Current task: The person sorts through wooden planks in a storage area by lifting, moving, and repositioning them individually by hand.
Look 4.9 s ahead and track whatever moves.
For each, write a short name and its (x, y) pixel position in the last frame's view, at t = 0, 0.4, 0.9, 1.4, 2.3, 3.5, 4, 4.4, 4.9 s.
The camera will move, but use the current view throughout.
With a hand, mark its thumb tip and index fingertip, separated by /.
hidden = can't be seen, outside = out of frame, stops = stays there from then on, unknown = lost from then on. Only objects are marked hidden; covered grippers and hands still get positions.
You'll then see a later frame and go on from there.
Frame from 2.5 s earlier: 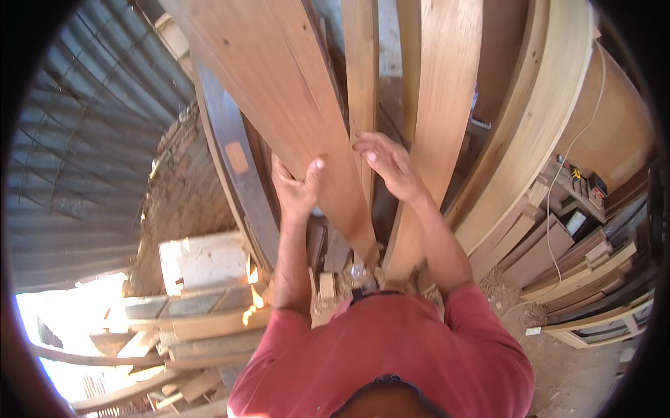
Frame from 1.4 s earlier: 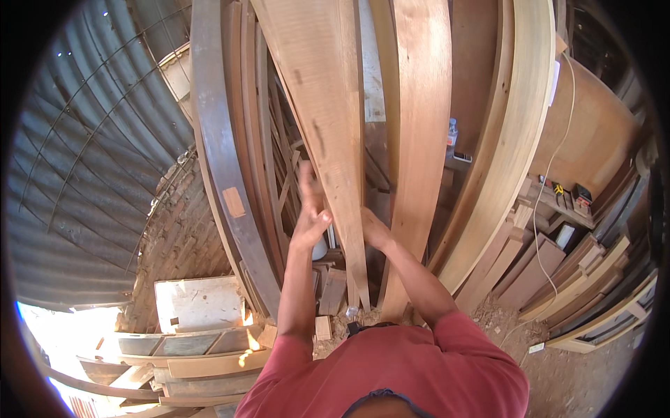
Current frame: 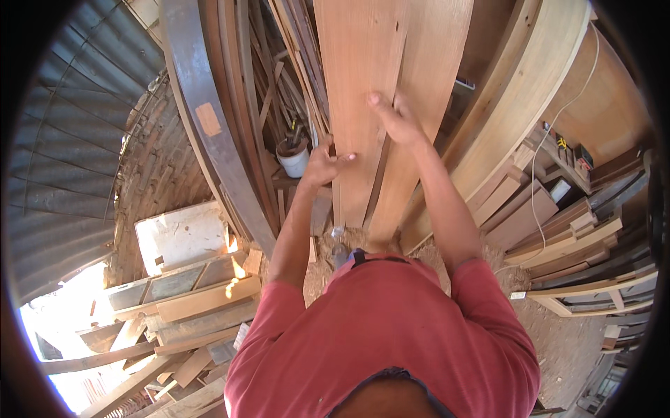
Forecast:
wide pinkish plank with dark edge marks: (361, 89) (337, 3) outside (355, 73) (229, 58) (183, 69) (241, 52) (217, 57) (173, 73)
thin tan plank: (345, 25) (345, 25) (345, 25) (345, 25) (345, 25) (369, 22) (375, 13) (367, 17) (345, 20)
left hand: (351, 153)/(342, 136) (343, 149)/(334, 134) (359, 132)/(343, 120) (341, 177)/(343, 165) (280, 151)/(284, 135) (264, 182)/(280, 160) (277, 185)/(289, 167) (271, 180)/(286, 165) (251, 167)/(261, 145)
right hand: (366, 98)/(367, 83) (364, 95)/(368, 79) (369, 76)/(371, 75) (379, 60)/(355, 62) (332, 110)/(327, 102) (348, 57)/(365, 45) (351, 64)/(355, 58) (339, 59)/(346, 58) (334, 92)/(348, 84)

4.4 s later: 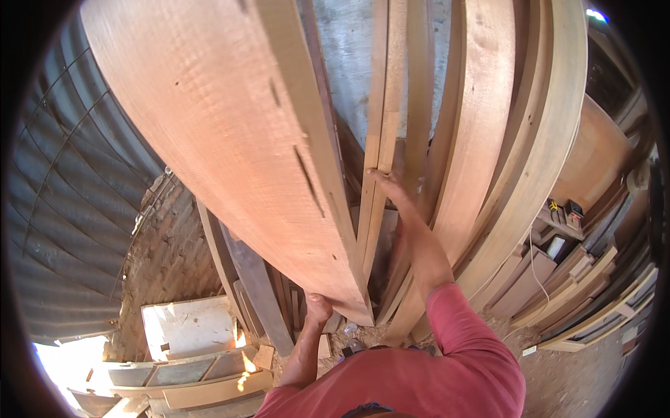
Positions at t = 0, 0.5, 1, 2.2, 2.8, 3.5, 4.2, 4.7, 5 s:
wide pinkish plank with dark edge marks: (251, 157) (210, 169) (245, 192) (496, 128) (482, 124) (484, 148) (477, 169) (474, 167) (474, 160)
thin reddish-brown plank: (375, 125) (365, 124) (382, 104) (382, 104) (382, 104) (382, 104) (348, 127) (243, 183) (247, 187)
thin tan plank: (390, 125) (372, 129) (400, 111) stops
left hand: (310, 293)/(318, 275) (293, 281)/(295, 256) (307, 281)/(303, 256) (427, 267)/(424, 259) (433, 277)/(421, 260) (388, 173)/(355, 146) (351, 193)/(346, 175) (278, 251)/(272, 241) (280, 245)/(267, 237)
right hand: (369, 172)/(373, 169) (368, 208)/(378, 197) (391, 281)/(379, 242) (482, 225)/(470, 224) (473, 242)/(467, 232) (468, 225)/(497, 206) (454, 215)/(478, 199) (454, 216)/(470, 198) (454, 216)/(469, 198)

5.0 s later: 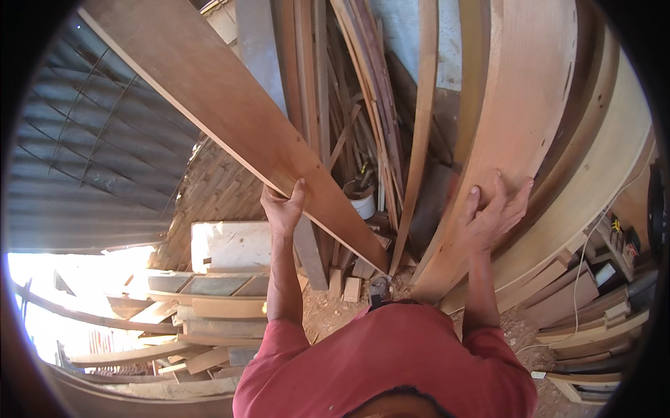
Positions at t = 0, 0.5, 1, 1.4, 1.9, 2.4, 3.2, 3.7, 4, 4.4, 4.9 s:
wide pinkish plank with dark edge marks: (515, 125) (524, 114) (521, 118) (517, 127) (510, 118) (509, 121) (523, 89) (514, 106) (506, 111) (507, 178) (491, 178)
thin reddish-brown plank: (246, 125) (357, 70) (398, 52) (393, 27) stops
thin tan plank: (424, 115) (424, 115) (424, 115) (437, 57) (432, 71) (405, 68) (408, 27) (412, 48) stops
left hand: (297, 180)/(286, 170) (377, 126)/(367, 114) (410, 104)/(398, 92) (437, 90)/(407, 60) (424, 103)/(412, 87) (401, 119)/(390, 100) (413, 96)/(389, 63) (449, 164)/(442, 136) (464, 199)/(464, 167) (459, 226)/(466, 219) (435, 183)/(465, 186)
right hand: (480, 187)/(502, 170) (481, 189)/(503, 174) (481, 191)/(501, 176) (479, 192)/(498, 178) (474, 190)/(488, 175) (475, 192)/(490, 176) (477, 195)/(490, 181) (496, 199)/(529, 187) (487, 197)/(510, 196) (466, 244)/(489, 232) (456, 229)/(468, 179)

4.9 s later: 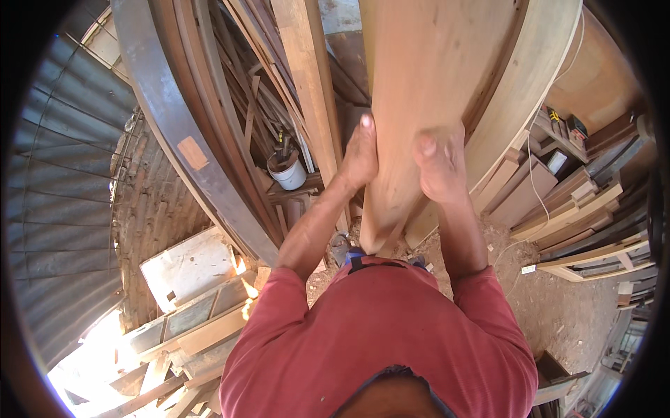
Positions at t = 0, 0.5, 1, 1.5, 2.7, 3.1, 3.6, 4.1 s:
wide pinkish plank with dark edge marks: (424, 89) (364, 54) outside outside (327, 45) stops
pale plank with a knot: outside outside outside outside outside (429, 42) (425, 39) (427, 51)
left hand: (363, 114)/(395, 109) (347, 91)/(377, 90) (328, 79)/(355, 78) (308, 96)/(321, 76) (377, 160)/(368, 139) (397, 153)/(384, 129) (387, 116)/(375, 99) (353, 91)/(330, 80)
right hand: (415, 140)/(402, 93) (346, 101)/(373, 45) (310, 98)/(350, 19) (326, 98)/(345, 51) (448, 53)/(475, 42) (423, 80)/(429, 80) stops

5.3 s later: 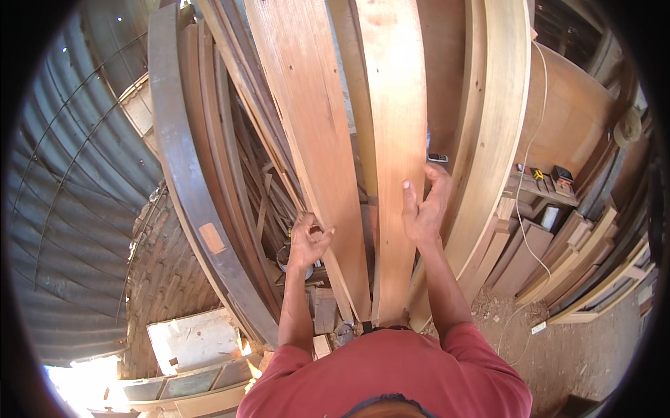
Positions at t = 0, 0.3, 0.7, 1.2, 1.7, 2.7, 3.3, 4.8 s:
wide pinkish plank with dark edge marks: (317, 146) (309, 141) (298, 142) (318, 135) (313, 118) (272, 161) (256, 229) (322, 185)
pale plank with a knot: (401, 146) (401, 139) (401, 139) (401, 139) (402, 123) (397, 181) stops
left hand: (331, 229)/(318, 227) (327, 246)/(321, 236) (334, 240)/(326, 228) (343, 210)/(316, 192) (340, 194)/(316, 175) (316, 260)/(311, 242) (290, 285)/(298, 270) (309, 247)/(317, 242)
right hand: (405, 184)/(427, 167) (338, 208)/(342, 193) (334, 211)/(336, 201) (401, 162)/(426, 139) (403, 162)/(426, 150) (355, 231)/(362, 201) (299, 268)/(294, 251) (331, 188)/(324, 183)

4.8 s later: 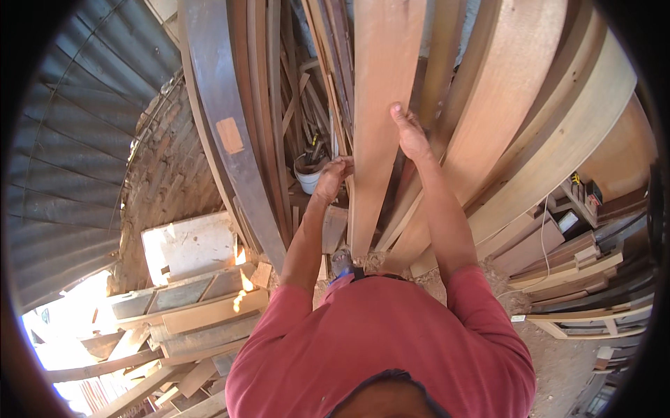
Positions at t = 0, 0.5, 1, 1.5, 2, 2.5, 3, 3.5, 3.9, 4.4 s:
wide pinkish plank with dark edge marks: (382, 99) (364, 95) (294, 109) (291, 60) (369, 21) (371, 27) (381, 27) (381, 27) (381, 27) hidden
pale plank with a knot: (494, 110) (494, 110) (494, 110) (494, 110) (494, 110) (494, 110) (483, 68) (381, 18) (365, 53) (379, 54)
left hand: (341, 164)/(351, 159) (355, 161)/(346, 147) (299, 165)/(309, 152) (315, 159)/(321, 158) (351, 135)/(352, 137) (354, 130)/(351, 132) (420, 169)/(412, 155) (369, 189)/(383, 174) (378, 179)/(386, 163) (386, 122)/(397, 118)
right hand: (393, 105)/(381, 98) (370, 120)/(368, 111) (356, 185)/(351, 184) (364, 197)/(363, 199) (398, 187)/(393, 187) (481, 155)/(489, 150) (459, 154)/(465, 143) (425, 214)/(421, 161) (415, 203)/(416, 113) (429, 146)/(476, 42)

